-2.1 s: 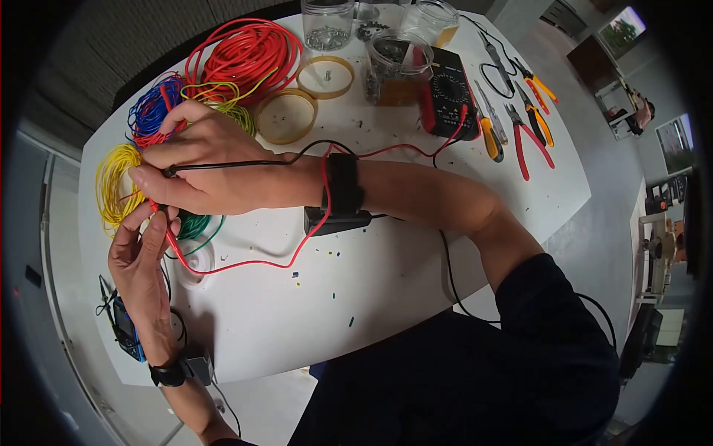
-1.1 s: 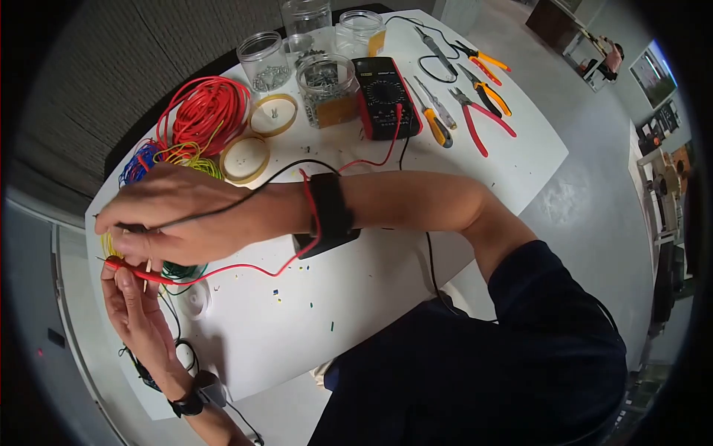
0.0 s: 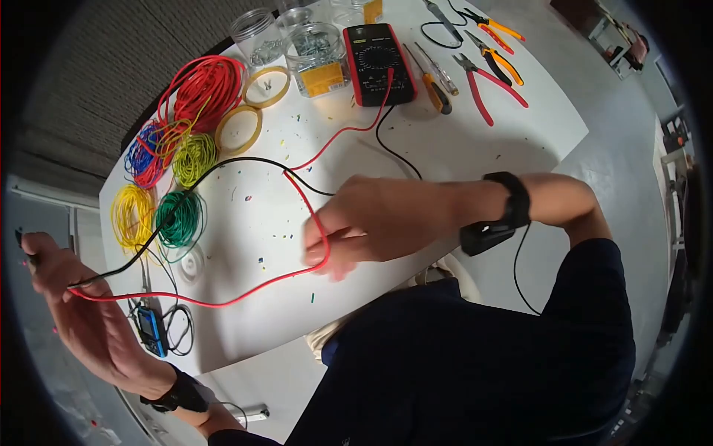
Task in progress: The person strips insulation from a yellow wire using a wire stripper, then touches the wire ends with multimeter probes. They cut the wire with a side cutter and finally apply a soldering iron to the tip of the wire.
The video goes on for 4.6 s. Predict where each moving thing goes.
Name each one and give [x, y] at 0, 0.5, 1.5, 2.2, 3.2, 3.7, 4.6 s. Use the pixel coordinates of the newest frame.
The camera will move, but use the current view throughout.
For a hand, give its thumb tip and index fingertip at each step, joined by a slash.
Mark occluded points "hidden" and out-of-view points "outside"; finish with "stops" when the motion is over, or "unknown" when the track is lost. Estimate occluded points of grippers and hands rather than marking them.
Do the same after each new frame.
red multimeter probe: [77, 189] [44, 135] [318, 72] [337, 79] [318, 25] outside hidden
black multimeter probe: [27, 252] hidden [339, 55] [351, 76] [333, 9] outside hidden
left hand: [46, 280]/[36, 233] [47, 197]/[89, 96] [333, 79]/[354, 81] [351, 82]/[365, 80] [338, 25]/[354, 44] [379, 3]/[402, 19] [214, 268]/[199, 222]
right hand: [317, 258]/[335, 267] [327, 276]/[263, 207] [372, 52]/[393, 55] [369, 49]/[392, 59] [386, 54]/[353, 25] [382, 102]/[353, 83] [402, 54]/[392, 51]

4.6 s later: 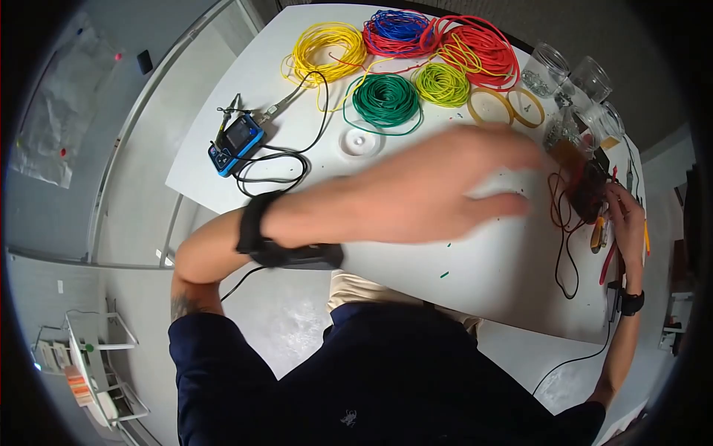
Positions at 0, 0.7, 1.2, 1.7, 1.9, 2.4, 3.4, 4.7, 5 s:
gray oscilloscope probe: [227, 115] [230, 110] [219, 75] [494, 104] [494, 88] [453, 78] [430, 90] [428, 86] [425, 87]
black alligator ground clip: hidden hidden [247, 94] hidden hidden hidden [353, 38] [390, 72] [385, 68]
left hand: [512, 205]/[532, 168] [226, 116]/[224, 125] [215, 88]/[228, 83] [480, 138]/[484, 123] [484, 122]/[492, 109] [404, 61]/[430, 75] [366, 42]/[389, 43] [379, 74]/[406, 83] [375, 70]/[400, 80]
right hand: [611, 197]/[607, 188] [620, 208]/[617, 194] [624, 234]/[619, 217] [510, 180]/[488, 131] [495, 140]/[472, 90] [454, 95]/[444, 56] [427, 120]/[414, 79] [431, 107]/[417, 73] [427, 111]/[412, 77]

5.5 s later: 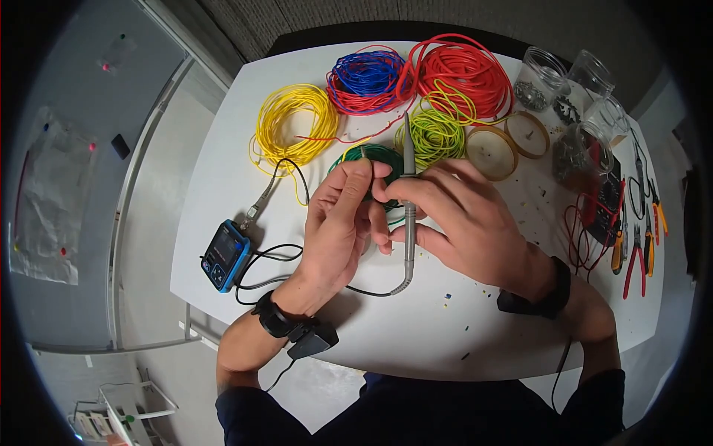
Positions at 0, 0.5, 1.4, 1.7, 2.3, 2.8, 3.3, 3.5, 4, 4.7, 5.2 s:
gray oscilloscope probe: [409, 190] [406, 188] [408, 191] [408, 190] [418, 195] [406, 196] [410, 188] [409, 180] [408, 178] [412, 175] [414, 182]
black alligator ground clip: [365, 158] [358, 155] [353, 153] [352, 153] [359, 156] [355, 153] [351, 150] stops
left hand: [354, 166]/[384, 171] [345, 163]/[378, 167] [343, 162]/[375, 165] [341, 161]/[372, 163] [348, 165]/[378, 168] [344, 163]/[374, 166] [341, 160]/[371, 162] stops
right hand: [416, 229]/[400, 199] [415, 223]/[390, 181] [415, 226]/[380, 182] [412, 224]/[383, 177] [399, 222]/[406, 175] [399, 216]/[392, 186] [400, 199]/[398, 177] [403, 196]/[398, 171] [406, 196]/[394, 164] [408, 190]/[404, 170] [407, 195]/[402, 178]

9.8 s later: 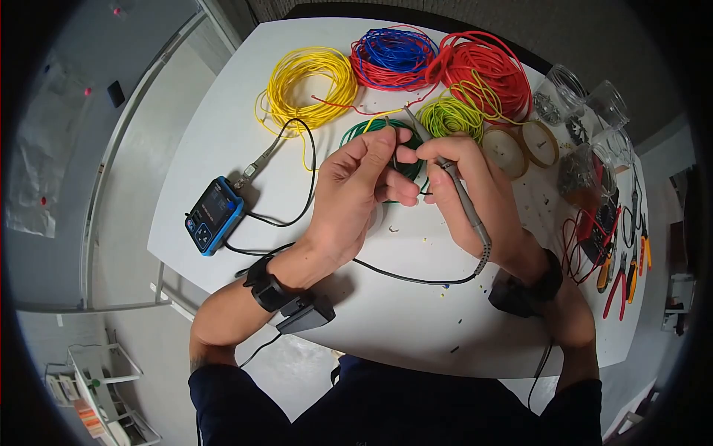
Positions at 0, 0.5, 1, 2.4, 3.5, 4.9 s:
left hand: [380, 134]/[407, 140] [380, 135]/[407, 140] [383, 135]/[409, 140] [382, 135]/[406, 150] [383, 132]/[409, 136] [389, 135]/[405, 123]

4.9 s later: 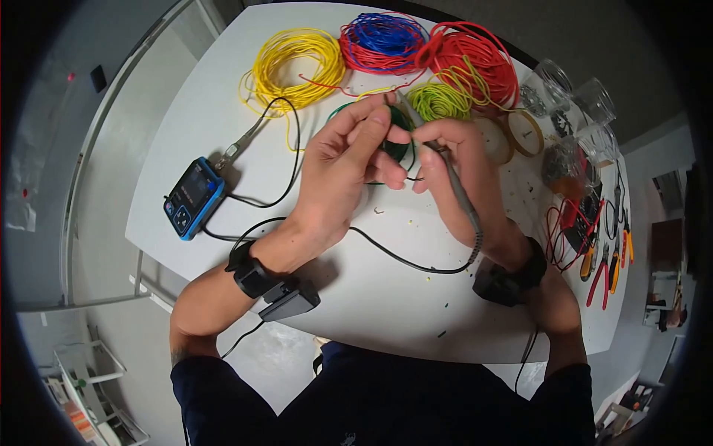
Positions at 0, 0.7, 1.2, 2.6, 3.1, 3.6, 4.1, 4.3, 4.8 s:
gray oscilloscope probe: [437, 149] [459, 151] [536, 173] [559, 143] [560, 142] [560, 141] [543, 136] [539, 136] [547, 136]
black alligator ground clip: [387, 101] [404, 107] [493, 139] [515, 117] [504, 106] [505, 102] [501, 104] [507, 100] [495, 87]
left hand: [379, 112]/[394, 103] [398, 126]/[417, 123] [492, 160]/[494, 150] [516, 128]/[517, 137] [501, 116]/[508, 125] [503, 113]/[512, 121] [499, 117]/[510, 121] [505, 112]/[515, 116] [497, 98]/[506, 96]
right hand: [421, 158]/[423, 134] [421, 183]/[449, 123] [502, 186]/[528, 137] [590, 150]/[545, 112] [588, 157]/[553, 116] [579, 157]/[558, 117] [566, 143]/[533, 119] [560, 141]/[529, 121] [560, 148]/[539, 124]

